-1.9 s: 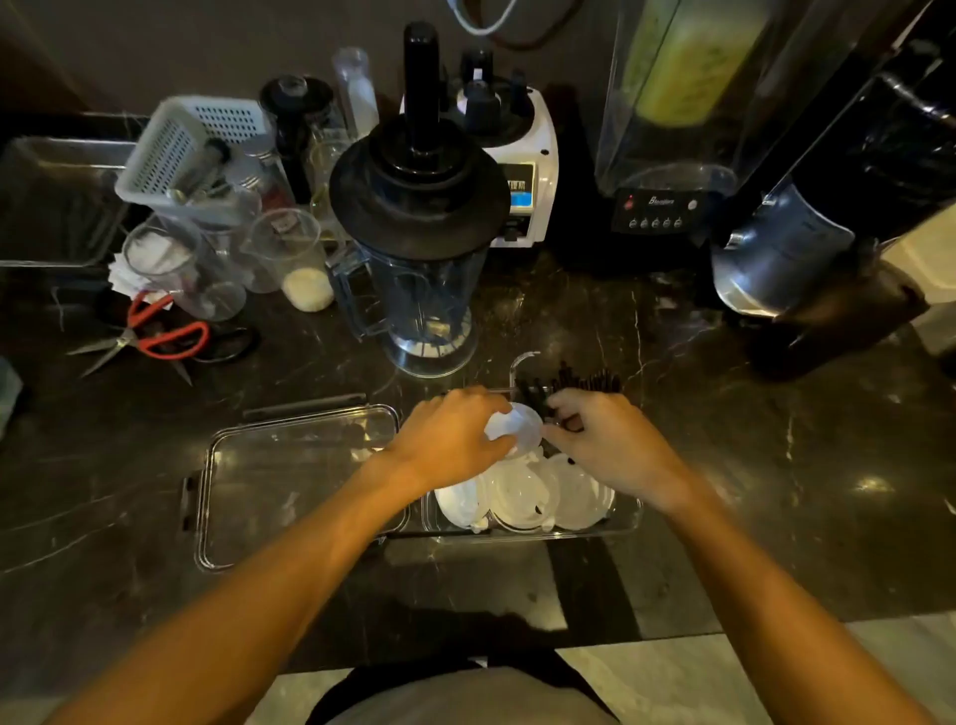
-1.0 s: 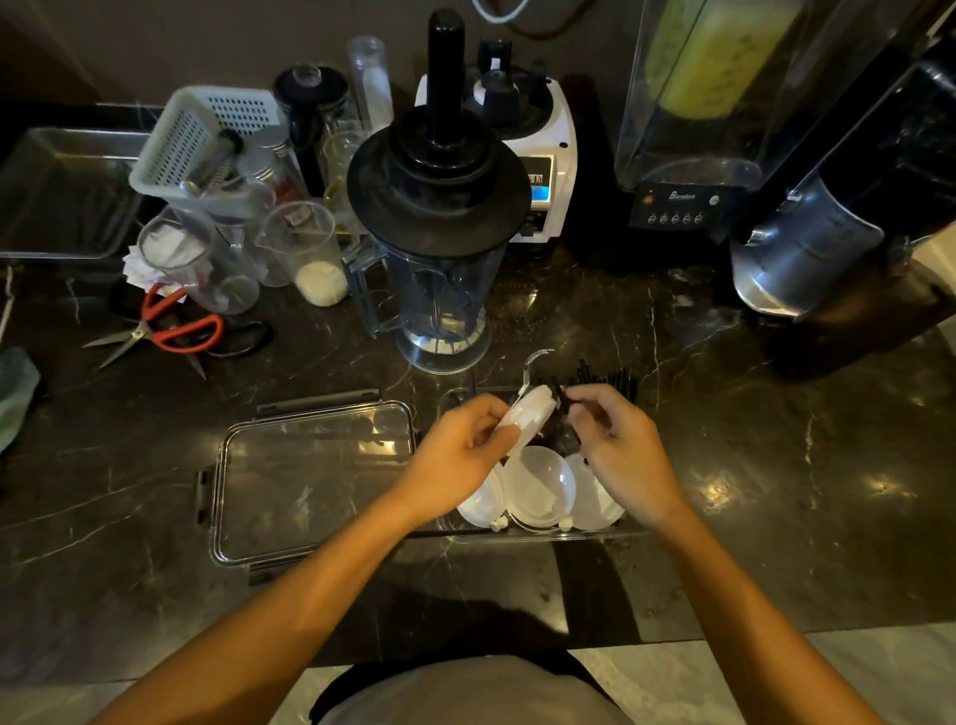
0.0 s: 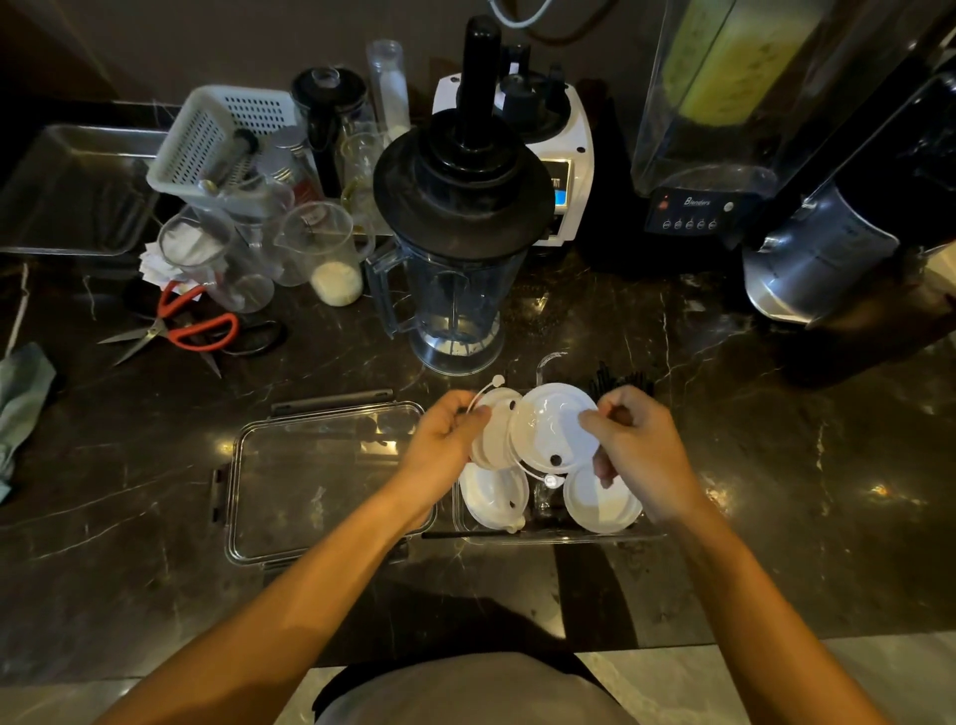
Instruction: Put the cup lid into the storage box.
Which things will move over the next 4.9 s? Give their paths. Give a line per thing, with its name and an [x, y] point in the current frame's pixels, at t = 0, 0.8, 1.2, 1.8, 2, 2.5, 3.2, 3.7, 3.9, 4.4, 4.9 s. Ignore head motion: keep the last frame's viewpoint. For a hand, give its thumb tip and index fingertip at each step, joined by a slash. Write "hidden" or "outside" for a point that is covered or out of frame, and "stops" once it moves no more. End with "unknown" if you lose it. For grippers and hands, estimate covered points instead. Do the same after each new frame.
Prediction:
white cup lid: [496, 428] [500, 406] hidden hidden hidden hidden hidden hidden hidden hidden hidden
white cup lid: [554, 428] [529, 439] [511, 423] [503, 426] [502, 427] [400, 418] [364, 462] stops
white cup lid: [493, 493] [493, 493] [493, 493] [493, 493] [493, 493] [493, 493] [493, 493] [493, 493] [493, 493] [511, 490] [543, 446]
left hand: [481, 410]/[492, 408] [481, 410]/[500, 402] [492, 409]/[502, 395] [485, 413]/[497, 400] [479, 416]/[492, 403] [374, 421]/[368, 418] [338, 458]/[312, 448] [485, 440]/[486, 411] [506, 466]/[537, 431] [512, 470]/[522, 452] [534, 438]/[534, 417]
right hand: [583, 414]/[590, 414] [550, 428]/[527, 447] [553, 396]/[528, 437] [517, 419]/[528, 432] [517, 418]/[524, 434] [421, 397]/[421, 402] [377, 434]/[381, 434] [515, 421]/[512, 428] [577, 443]/[572, 444] [600, 467]/[597, 454] [559, 444]/[561, 454]

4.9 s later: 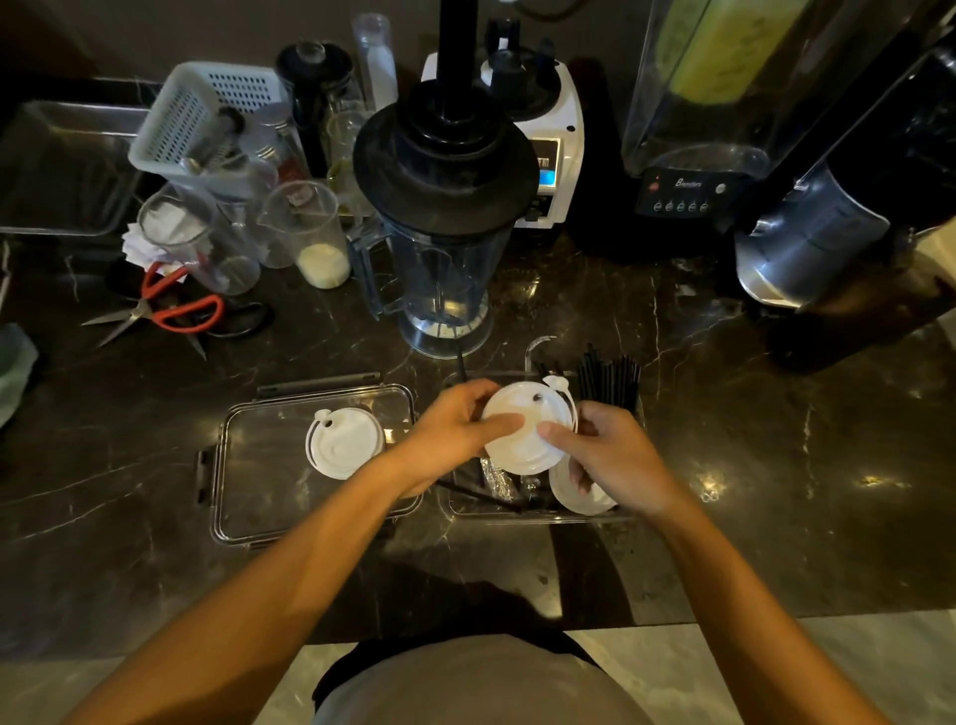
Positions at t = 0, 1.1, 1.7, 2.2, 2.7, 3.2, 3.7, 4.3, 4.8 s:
white cup lid: [527, 428] [530, 418] [527, 429] [533, 433] [532, 429] [497, 395] [407, 382] [337, 413] [344, 443]
white cup lid: [581, 484] [581, 484] [582, 472] [568, 435] hidden hidden hidden hidden hidden
left hand: [518, 418]/[519, 399] [514, 420]/[521, 396] [516, 424]/[527, 405] [522, 414]/[517, 398] [519, 413]/[517, 400] [483, 392]/[487, 373] [401, 401]/[388, 373] [308, 426]/[309, 432] [319, 460]/[317, 465]
right hand: [543, 425]/[546, 436] [552, 406]/[563, 423] [611, 451]/[609, 453] [583, 418]/[578, 418] [563, 401]/[546, 403] [556, 378]/[529, 379] [411, 376]/[397, 384] [338, 399]/[350, 394] [348, 427]/[360, 412]

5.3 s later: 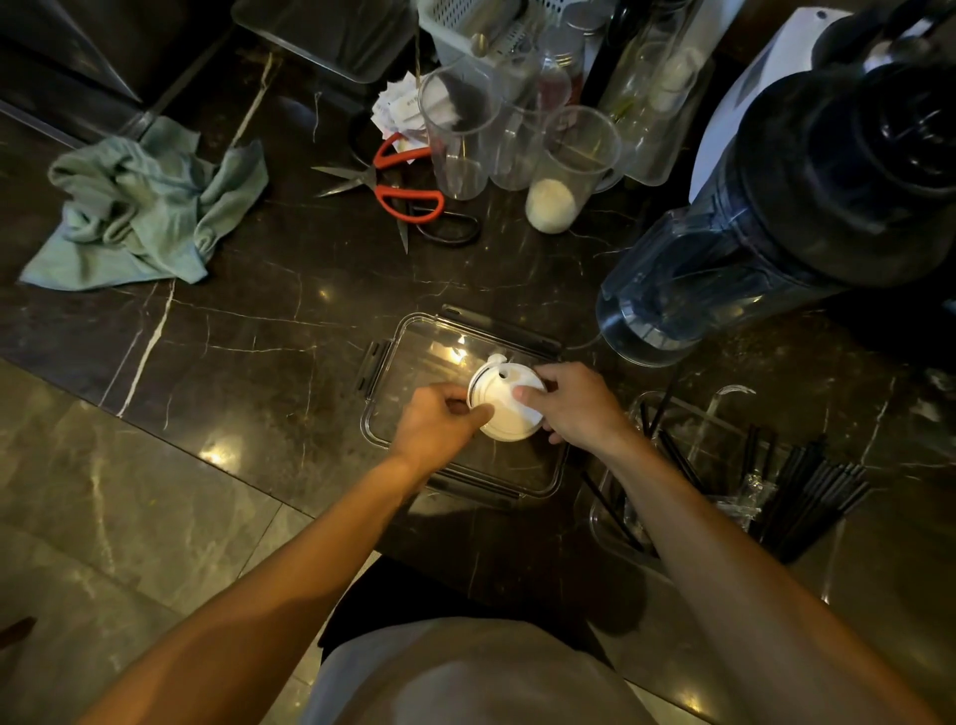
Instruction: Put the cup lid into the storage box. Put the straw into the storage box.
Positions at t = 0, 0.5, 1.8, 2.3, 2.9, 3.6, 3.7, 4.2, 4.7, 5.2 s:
white cup lid: [506, 401] [504, 401] [539, 390] stops
bundle of black straws: [808, 504] [808, 504] [808, 504] [792, 494] [808, 490] [811, 397] [754, 376] [519, 348] [458, 406] [459, 405]
left hand: [489, 410]/[488, 400] [491, 413]/[490, 393] [747, 514]/[740, 476] [800, 502]/[786, 493] [837, 506]/[801, 511] [845, 367]/[835, 351] [795, 349]/[782, 332] [545, 326]/[547, 328] [435, 391]/[415, 332] [422, 360]/[427, 350]
right hand: [517, 387]/[520, 375] [515, 385]/[525, 360] [802, 533]/[804, 520] [764, 533]/[765, 523] [734, 510]/[741, 501] [725, 446]/[733, 463] [688, 428]/[697, 455] [503, 410]/[511, 416] [487, 428]/[493, 417] [497, 434]/[497, 411]

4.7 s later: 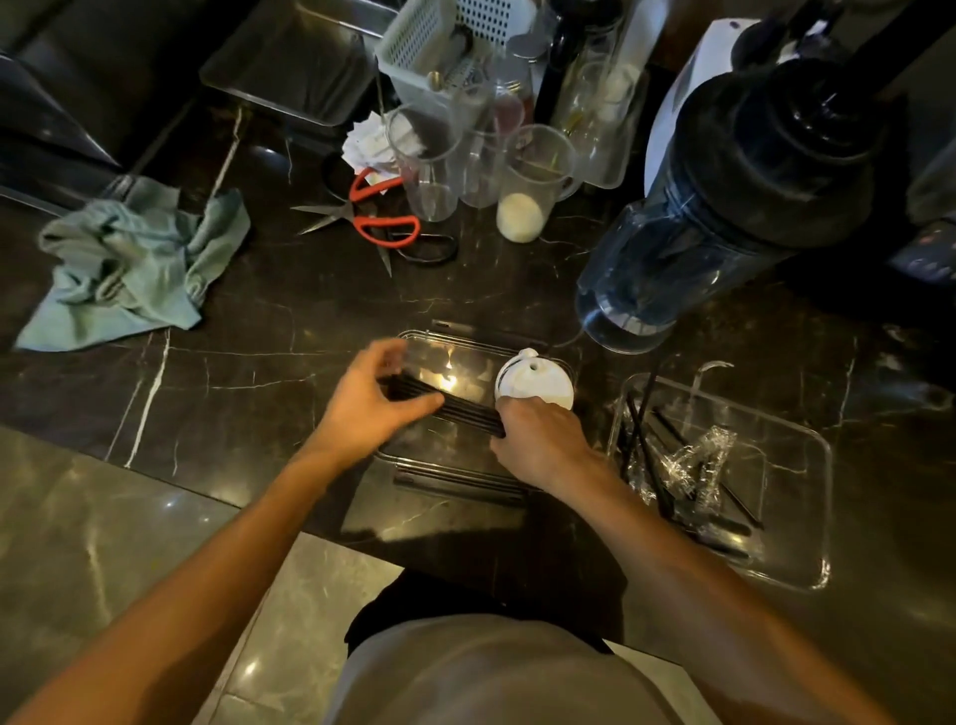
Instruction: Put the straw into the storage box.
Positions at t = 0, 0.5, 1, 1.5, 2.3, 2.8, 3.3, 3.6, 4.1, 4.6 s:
bundle of black straws: [460, 410] [461, 410] [454, 434] [470, 440] [508, 454] stops
loose bunch of black straws: [657, 463] [657, 463] [657, 463] [657, 463] [657, 463] [655, 453] [654, 434] [664, 447] [679, 459] [670, 459]
left hand: [436, 399]/[409, 347] [419, 372]/[422, 363] [437, 452]/[436, 406] [453, 456]/[459, 412] [512, 433]/[522, 397] [612, 466]/[624, 456] [636, 432]/[643, 395] [654, 447]/[664, 430] [662, 479]/[662, 463] [649, 460]/[657, 456]
right hand: [490, 429]/[494, 419] [499, 433]/[496, 413] [493, 452]/[501, 435] [507, 458]/[514, 435] [604, 462]/[607, 440] [631, 503]/[645, 465] [629, 449]/[671, 423] [664, 442]/[682, 434] [681, 473]/[687, 477] [653, 482]/[659, 457]

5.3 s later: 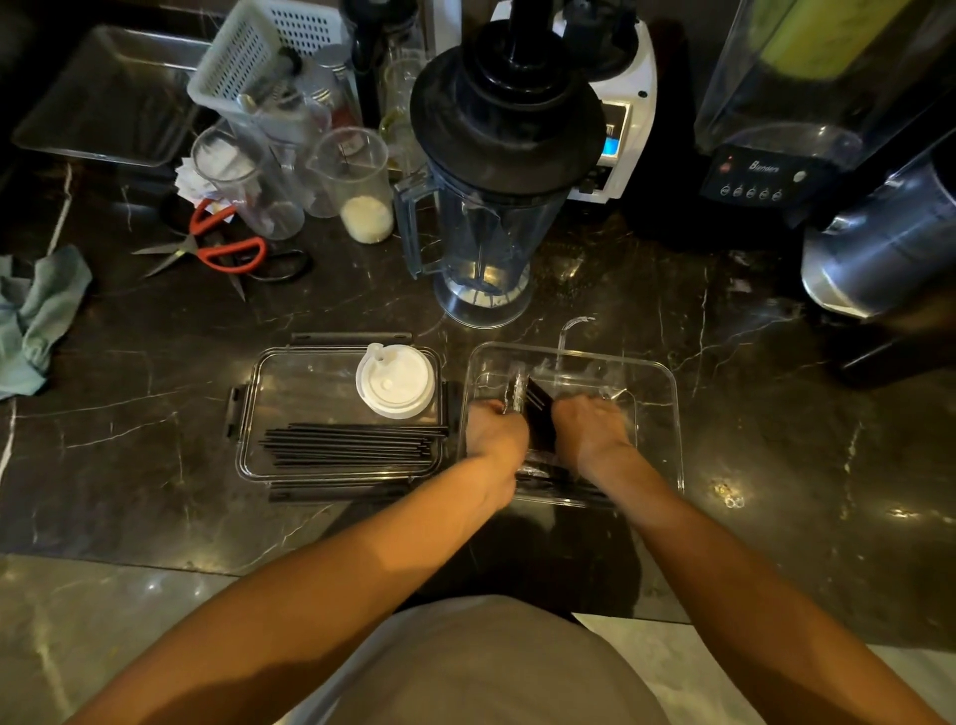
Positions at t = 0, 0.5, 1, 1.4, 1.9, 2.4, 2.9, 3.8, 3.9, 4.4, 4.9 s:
loose bunch of black straws: [541, 416] [588, 383] [669, 366] [706, 371] [677, 383] [670, 389] [667, 390] [563, 335] [525, 331] [371, 336] [286, 357]
plastic-wrapped black utensils: [550, 428] [550, 428] [583, 456] [589, 448] [573, 439] [576, 438] [576, 424] [531, 432] stops
left hand: [513, 425]/[509, 406] [526, 411]/[534, 383] [547, 483]/[558, 457] [547, 436]/[546, 439] [524, 414]/[540, 410] [524, 443]/[538, 429] [541, 424]/[545, 426] [498, 376]/[511, 370] [476, 373]/[488, 367] [354, 385]/[353, 389] [258, 391]/[315, 377]
right hand: [562, 437]/[563, 424] [558, 385]/[555, 392] [641, 344]/[625, 364] [674, 343]/[659, 359] [641, 354]/[631, 371] [631, 366]/[630, 385] [629, 366]/[627, 386] [534, 305]/[519, 322] [504, 300]/[485, 317] [367, 310]/[357, 330] [282, 320]/[279, 321]

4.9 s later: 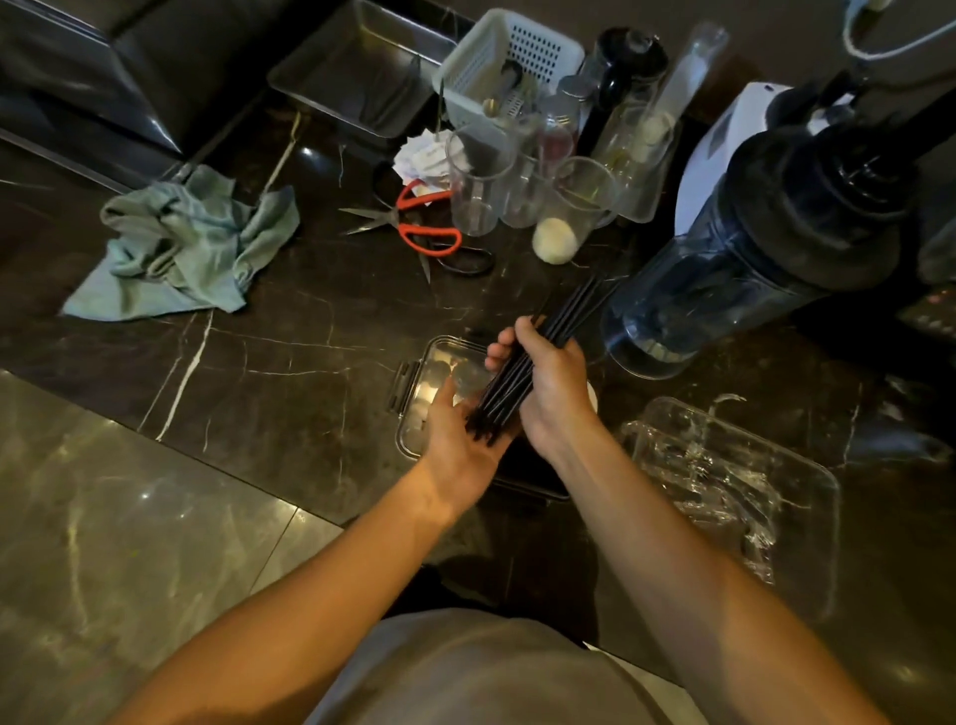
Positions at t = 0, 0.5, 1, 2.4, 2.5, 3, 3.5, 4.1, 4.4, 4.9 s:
bundle of black straws: [491, 450] [491, 450] [491, 450] [480, 452] [483, 451] [497, 452] [503, 446] [503, 446] [503, 448] [513, 450]
loose bunch of black straws: [529, 363] [537, 337] [476, 398] [489, 426] [493, 415] [509, 435] [514, 435] [511, 435] [511, 437] [522, 440]
left hand: [456, 378]/[504, 380] [457, 357]/[494, 364] [479, 306]/[494, 311] [476, 458]/[494, 400] [479, 455]/[494, 400] [486, 473]/[508, 397] [482, 456]/[505, 403] [482, 455]/[494, 402] [485, 462]/[498, 398] [496, 473]/[513, 398]
right hand: [516, 323]/[513, 324] [499, 329]/[487, 359] [453, 422]/[461, 428] [523, 448]/[526, 426] [523, 450]/[532, 426] [534, 479]/[543, 475] [550, 475]/[564, 458] [545, 484]/[582, 439] [542, 489]/[581, 433] [555, 484]/[568, 436]

